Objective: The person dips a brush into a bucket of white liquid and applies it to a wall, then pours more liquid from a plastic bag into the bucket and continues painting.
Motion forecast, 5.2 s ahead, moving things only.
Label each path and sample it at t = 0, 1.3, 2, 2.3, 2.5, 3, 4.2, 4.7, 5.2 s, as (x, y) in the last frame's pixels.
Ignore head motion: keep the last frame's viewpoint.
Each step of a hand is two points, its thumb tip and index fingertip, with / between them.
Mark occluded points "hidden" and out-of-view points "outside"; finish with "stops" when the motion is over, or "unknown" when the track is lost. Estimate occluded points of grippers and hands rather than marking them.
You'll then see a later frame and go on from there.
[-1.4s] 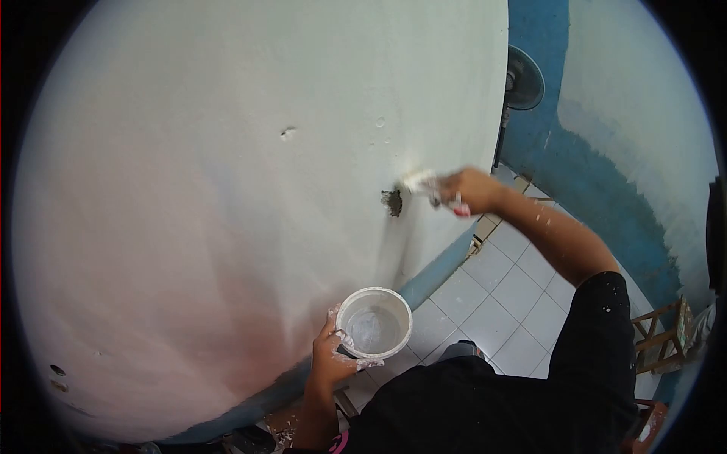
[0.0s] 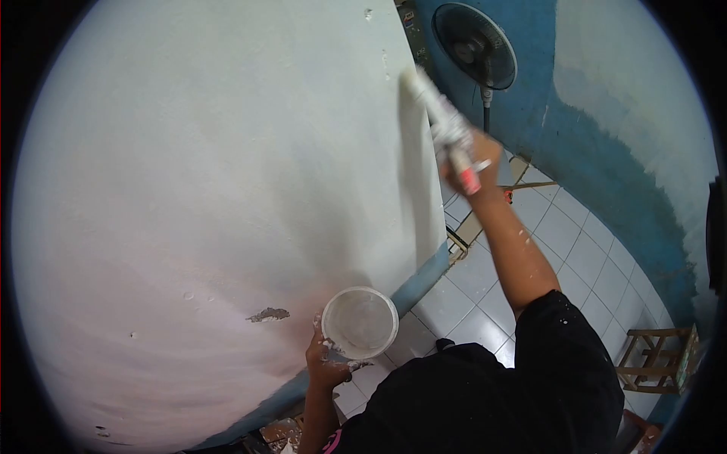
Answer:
wide paintbrush with red-tipped handle: (443, 123) (427, 194) (450, 186) (448, 170) (443, 94) (425, 140) (452, 178) (445, 194) (472, 183)
small white plastic bucket: (360, 323) (355, 342) (357, 348) (371, 334) (379, 320) (391, 293) (385, 305) (378, 323) (389, 314)
left hand: (364, 355)/(339, 327) (359, 374)/(335, 332) (355, 376)/(342, 343) (367, 364)/(355, 329) (376, 353)/(362, 315) (392, 325)/(375, 293) (394, 340)/(365, 307) (377, 350)/(362, 315) (388, 339)/(372, 307)
right hand: (434, 162)/(442, 159) (439, 198)/(433, 191) (462, 187)/(460, 181) (452, 167)/(458, 163) (445, 84)/(447, 76) (424, 133)/(426, 130) (452, 171)/(451, 165) (447, 198)/(449, 193) (477, 182)/(477, 183)

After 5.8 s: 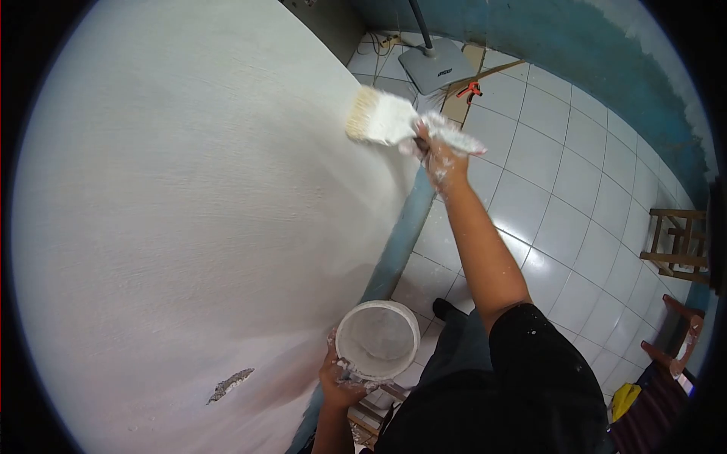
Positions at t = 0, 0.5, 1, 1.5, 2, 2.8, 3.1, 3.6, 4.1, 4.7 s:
wide paintbrush with red-tipped handle: (409, 124) (411, 105) (410, 98) (395, 130) (411, 169) outside outside outside outside outside
small white plastic bucket: (377, 340) (378, 340) (380, 334) (385, 318) (395, 327) outside outside outside outside outside
left hand: (385, 376)/(360, 342) (389, 374)/(362, 342) (397, 372)/(369, 338) (401, 360)/(373, 334) (408, 368)/(386, 347) outside outside outside outside outside
right hand: (424, 124)/(425, 119) (416, 100)/(414, 97) (414, 97)/(411, 89) (400, 127)/(400, 113) (418, 175)/(418, 155) outside outside outside outside outside/(352, 452)

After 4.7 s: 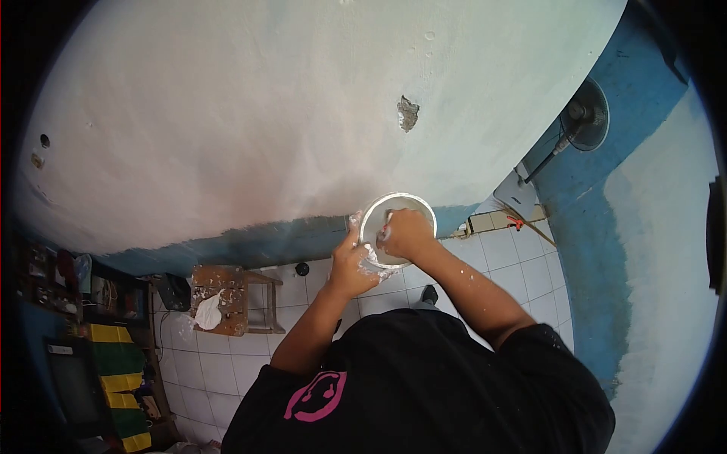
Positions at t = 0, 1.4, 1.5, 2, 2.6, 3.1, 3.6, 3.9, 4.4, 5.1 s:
wide paintbrush with red-tipped handle: (385, 233) (428, 182) (433, 178) (441, 178) (497, 207) (528, 166) (502, 189) (540, 148) (542, 154) (572, 130)
small white plastic bucket: (398, 229) (441, 169) (440, 169) (455, 177) (450, 204) (468, 216) (448, 227) (457, 225) (463, 218) (466, 217)
left hand: (390, 271)/(378, 246) (444, 203)/(432, 184) (443, 201)/(431, 182) (455, 211)/(440, 192) (446, 228)/(444, 208) (463, 234)/(464, 215) (439, 247)/(444, 223) (447, 243)/(452, 225) (458, 237)/(458, 218) (453, 242)/(454, 213)
right hand: (382, 237)/(393, 228) (445, 193)/(442, 189) (453, 194)/(450, 190) (451, 196)/(447, 192) (504, 229)/(502, 214) (528, 174)/(525, 177) (504, 196)/(506, 200) (538, 164)/(534, 161) (544, 166)/(541, 166) (572, 143)/(569, 145)

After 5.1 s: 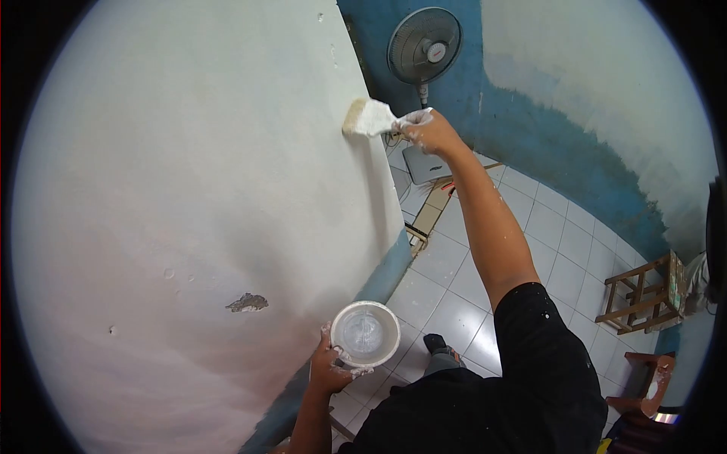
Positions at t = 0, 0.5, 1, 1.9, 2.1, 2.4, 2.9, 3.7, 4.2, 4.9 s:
wide paintbrush with red-tipped handle: (386, 121) (397, 156) (419, 197) (414, 155) (411, 174) (411, 225) (413, 234) (373, 62) (356, 202) (287, 179)
small white plastic bucket: (365, 335) (356, 347) (374, 270) (373, 288) (368, 300) (366, 312) (363, 316) (367, 313) (360, 310) (358, 309)
left hand: (370, 369)/(351, 344) (356, 378)/(341, 352) (381, 304)/(358, 273) (375, 316)/(364, 291) (367, 323)/(358, 302) (361, 333)/(354, 310) (360, 339)/(348, 315) (371, 343)/(352, 316) (367, 337)/(347, 315) (364, 333)/(349, 317)
right hand: (399, 137)/(401, 140) (408, 167)/(401, 151) (426, 202)/(417, 194) (427, 166)/(419, 155) (424, 189)/(418, 181) (417, 232)/(422, 225) (419, 242)/(423, 239) (397, 84)/(383, 66) (379, 211)/(364, 200) (332, 225)/(290, 179)

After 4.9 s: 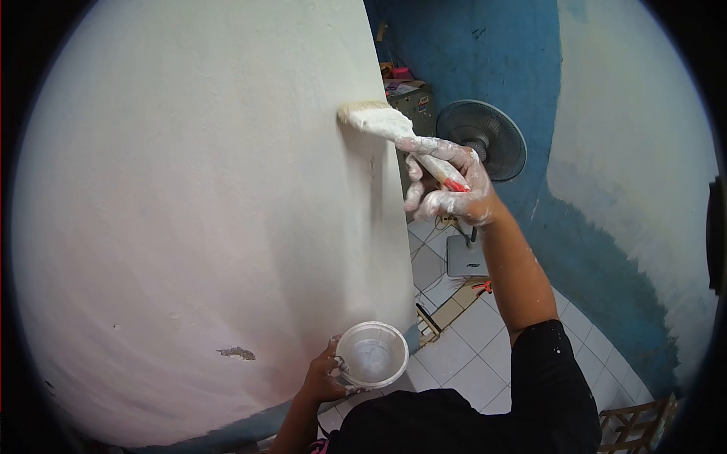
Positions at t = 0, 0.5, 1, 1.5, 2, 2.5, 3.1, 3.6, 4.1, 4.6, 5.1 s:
wide paintbrush with red-tipped handle: (403, 136) (411, 129) (483, 83) (442, 205) (460, 213) (472, 116) (487, 109) (507, 73) (460, 175) (430, 231) (384, 322)
small white plastic bucket: (371, 355) (371, 352) (384, 345) (379, 355) (381, 352) (378, 349) (385, 330) (398, 315) (393, 324) (376, 326) (243, 403)
left hand: (366, 386)/(356, 361) (368, 385)/(358, 349) (376, 389)/(363, 349) (365, 396)/(357, 353) (369, 394)/(361, 349) (372, 389)/(363, 357) (378, 379)/(366, 348) (386, 380)/(370, 336) (384, 380)/(362, 341) (375, 384)/(350, 351) (268, 442)/(242, 408)
right hand: (429, 212)/(402, 143) (417, 142)/(412, 143) (491, 80)/(484, 79) (448, 192)/(453, 193) (465, 196)/(464, 195) (486, 117)/(481, 117) (497, 113)/(492, 115) (506, 86)/(502, 88) (466, 176)/(460, 179) (438, 230)/(433, 229) (400, 310)/(399, 309)

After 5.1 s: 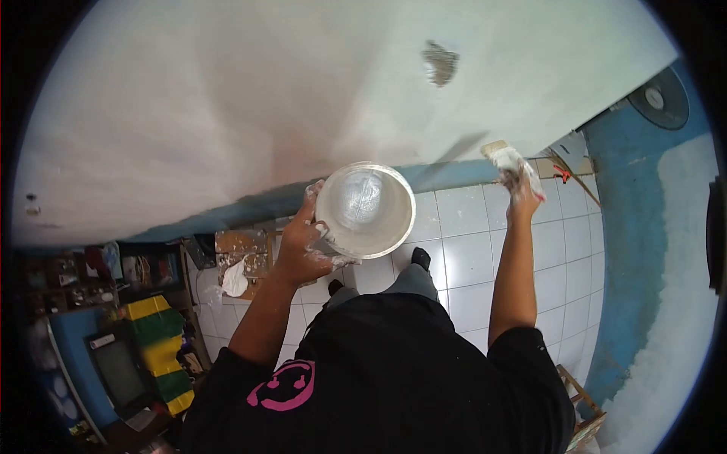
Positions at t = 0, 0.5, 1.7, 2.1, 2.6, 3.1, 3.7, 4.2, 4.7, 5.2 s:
wide paintbrush with red-tipped handle: (513, 166) (253, 275) (221, 250) (224, 253) stops
small white plastic bucket: (365, 210) (247, 269) (223, 245) (222, 260) stops
clear plastic bag of white liquid: (234, 280) (234, 280) (234, 280) (237, 281) (247, 289) (242, 287) (221, 291) (203, 302) (215, 303) (215, 300)
left hand: (364, 255)/(348, 211) (241, 302)/(231, 280) (218, 263)/(214, 251) (226, 275)/(221, 261) (242, 273)/(243, 266) (231, 284)/(233, 278) (209, 297)/(211, 295) (188, 285)/(189, 281) (207, 270)/(210, 268) (206, 289)/(208, 275)
right hand: (528, 163)/(524, 159) (242, 280)/(248, 274) (220, 253)/(222, 247) (224, 258)/(226, 252) (228, 265)/(228, 258) (228, 271)/(231, 264) (208, 298)/(208, 285) (193, 295)/(195, 292) (206, 277)/(206, 278) (209, 265)/(211, 271)

